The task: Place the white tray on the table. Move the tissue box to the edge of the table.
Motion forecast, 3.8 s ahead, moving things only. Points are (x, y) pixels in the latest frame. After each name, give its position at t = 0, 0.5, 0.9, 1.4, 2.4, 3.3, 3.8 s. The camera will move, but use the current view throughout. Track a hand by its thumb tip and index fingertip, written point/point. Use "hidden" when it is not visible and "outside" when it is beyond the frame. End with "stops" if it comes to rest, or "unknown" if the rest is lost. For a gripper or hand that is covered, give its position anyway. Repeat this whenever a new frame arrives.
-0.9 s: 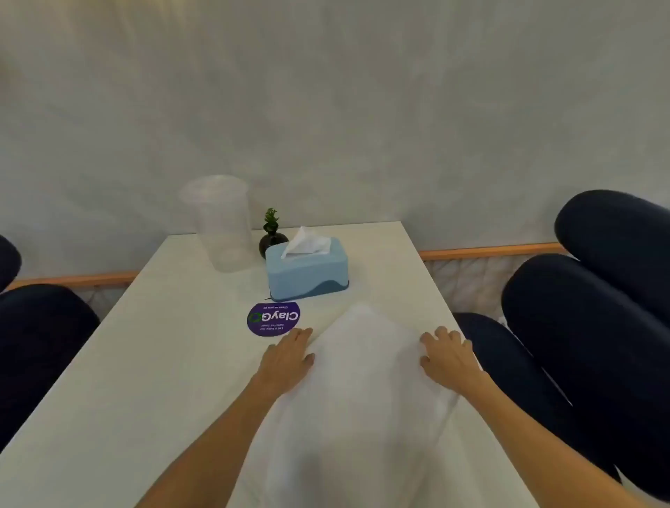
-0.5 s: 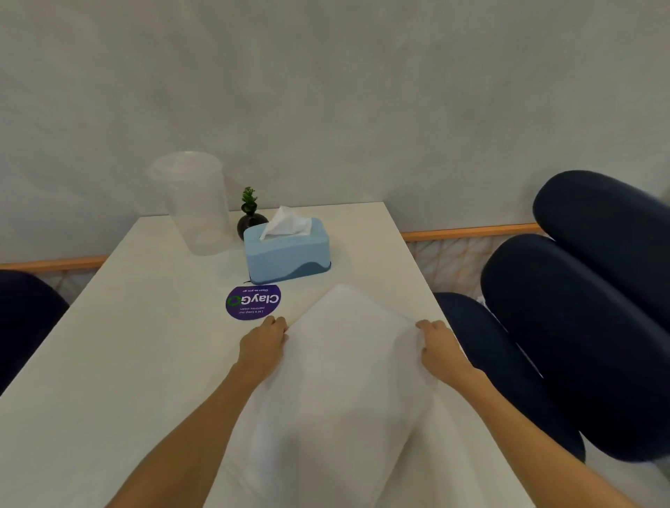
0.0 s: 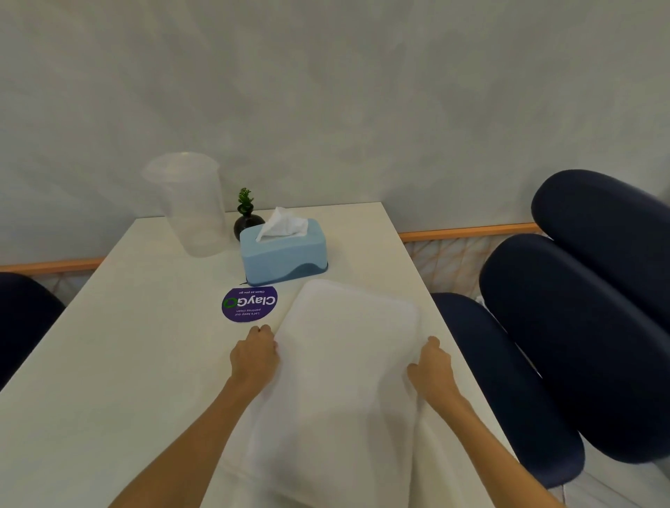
white plastic tray: (335, 379) (372, 367) (380, 364) (384, 362) (367, 322) (367, 322) hidden
light blue tissue box: (284, 250) (284, 250) (284, 250) (284, 250) (283, 250) (343, 214) (346, 205)
left hand: (272, 338)/(266, 338) (301, 354)/(296, 355) (310, 350)/(303, 352) (284, 340)/(286, 341) (242, 240)/(250, 257) (314, 204)/(318, 216) (320, 193)/(322, 206)
right hand: (418, 366)/(422, 351) (437, 326)/(432, 328) (437, 320)/(437, 317) (416, 298)/(418, 282) (315, 226)/(316, 238) (373, 200)/(369, 206) (373, 191)/(369, 200)

